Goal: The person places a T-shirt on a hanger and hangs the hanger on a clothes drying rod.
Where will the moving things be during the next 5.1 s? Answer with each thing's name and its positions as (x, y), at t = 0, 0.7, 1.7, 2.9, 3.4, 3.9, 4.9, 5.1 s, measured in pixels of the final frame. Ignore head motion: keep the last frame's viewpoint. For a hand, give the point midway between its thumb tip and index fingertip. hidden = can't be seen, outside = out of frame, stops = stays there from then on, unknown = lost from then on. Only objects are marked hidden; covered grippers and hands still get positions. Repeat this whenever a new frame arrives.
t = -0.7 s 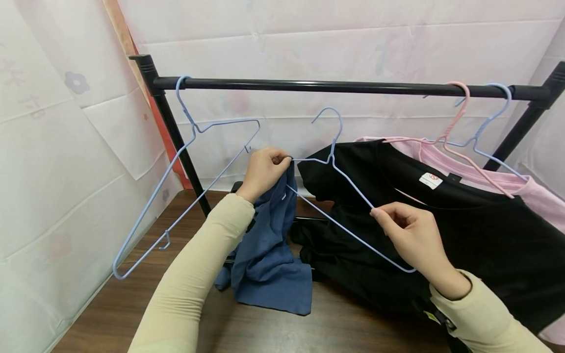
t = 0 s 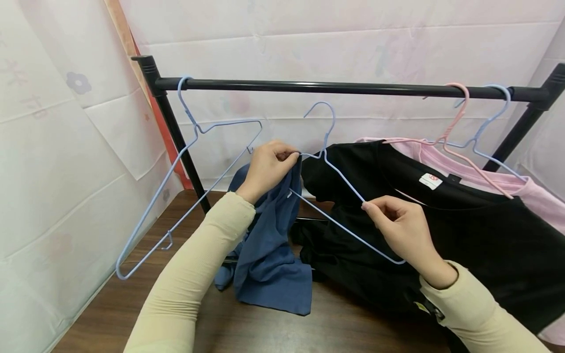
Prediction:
light blue wire hanger: (326, 162) (320, 162) (319, 163) (318, 161) (316, 159) stops
left hand: (292, 154) (304, 157) (300, 155) (297, 158) (294, 157) stops
right hand: (358, 209) (353, 209) (353, 211) (355, 199) (323, 210) (287, 238) (274, 254) (277, 256)

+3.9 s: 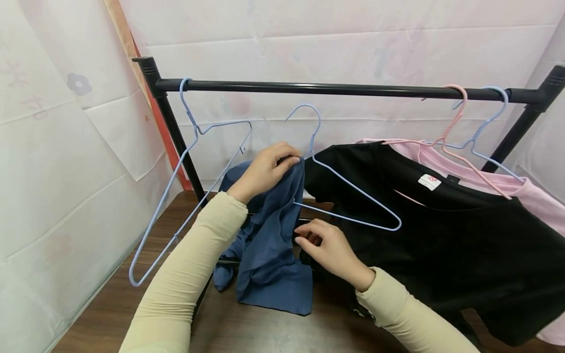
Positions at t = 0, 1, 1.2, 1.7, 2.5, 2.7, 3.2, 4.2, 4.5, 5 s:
light blue wire hanger: (314, 162) (313, 162) (312, 161) (307, 157) (297, 151) (296, 151) (293, 154) (299, 162) (301, 162) (307, 161)
dark blue T-shirt: (267, 235) (267, 234) (267, 234) (274, 229) (292, 229) (293, 228) (298, 225) (304, 228) stops
left hand: (293, 159) (292, 161) (291, 159) (286, 155) (277, 151) (276, 152) (273, 153) (280, 161) (282, 161) (288, 162)
right hand: (287, 238) (274, 254) (276, 257) (300, 245) (348, 220) (354, 219) (375, 214) (368, 199) (363, 194) (352, 190)

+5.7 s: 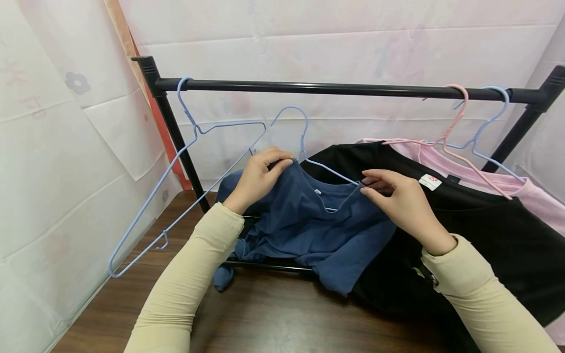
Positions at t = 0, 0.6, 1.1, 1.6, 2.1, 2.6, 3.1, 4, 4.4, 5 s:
light blue wire hanger: (306, 160) (309, 160) (313, 157) (324, 153) (330, 151) (328, 151) (322, 153) (326, 150) (336, 144) (361, 129)
dark blue T-shirt: (308, 227) (310, 229) (311, 227) (313, 223) (315, 221) (316, 221) (317, 225) (319, 224) (330, 220) (345, 217)
left hand: (286, 160) (289, 160) (289, 156) (279, 154) (271, 155) (263, 159) (261, 163) (247, 179) (237, 207) (210, 225)
right hand: (356, 182) (358, 189) (361, 187) (372, 185) (380, 184) (380, 185) (385, 193) (391, 191) (401, 186) (430, 181)

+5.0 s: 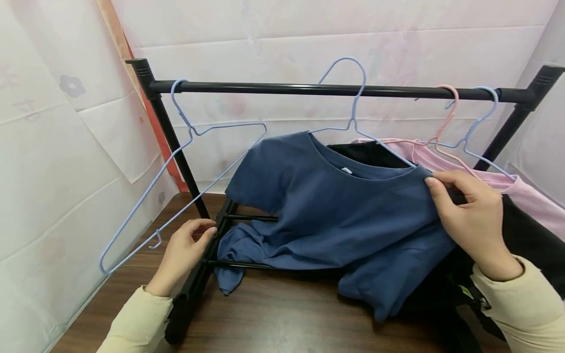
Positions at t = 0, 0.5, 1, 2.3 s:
light blue wire hanger: (355, 129) (387, 123) (417, 123) (421, 144)
dark blue T-shirt: (340, 217) (366, 214) (389, 216) (397, 227)
left hand: (206, 227) (189, 221) (190, 206) (193, 202)
right hand: (423, 180) (460, 176) (496, 179) (496, 200)

